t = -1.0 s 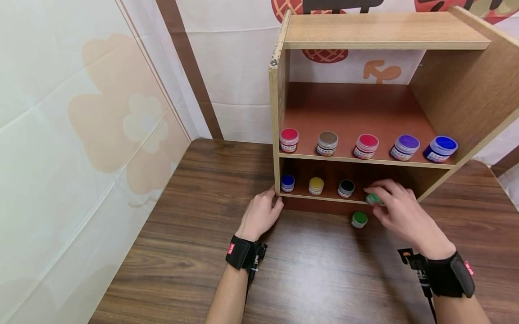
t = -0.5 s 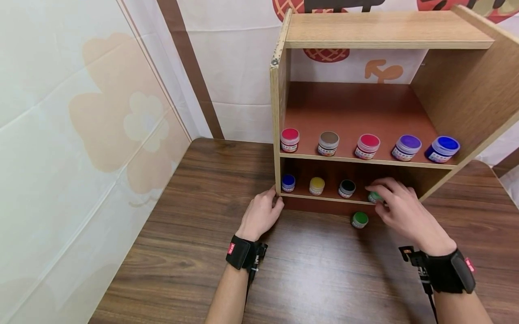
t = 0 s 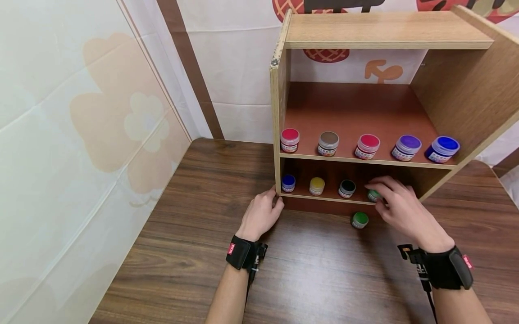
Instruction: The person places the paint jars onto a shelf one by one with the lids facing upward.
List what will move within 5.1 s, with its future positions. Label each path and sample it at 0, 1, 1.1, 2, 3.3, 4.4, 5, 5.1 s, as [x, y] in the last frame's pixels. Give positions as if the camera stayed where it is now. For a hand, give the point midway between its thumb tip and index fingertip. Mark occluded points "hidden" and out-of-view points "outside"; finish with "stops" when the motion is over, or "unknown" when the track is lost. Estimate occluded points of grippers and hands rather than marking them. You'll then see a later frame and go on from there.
small paint jar with dark green lid: [360, 220] [360, 220] [360, 220] [359, 222] [360, 235] [374, 229] [394, 220] [397, 219]
right hand: [360, 194] [355, 207] [351, 212] [345, 225] [344, 237] [358, 230] [376, 223] [379, 221]

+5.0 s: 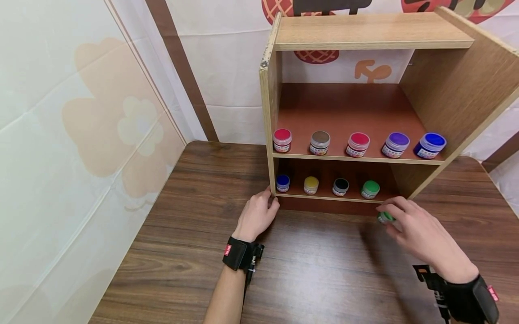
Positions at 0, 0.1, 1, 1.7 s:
small paint jar with dark green lid: [387, 217] [389, 215] [393, 203] [392, 196]
right hand: [369, 220] [372, 218] [378, 207] [379, 197]

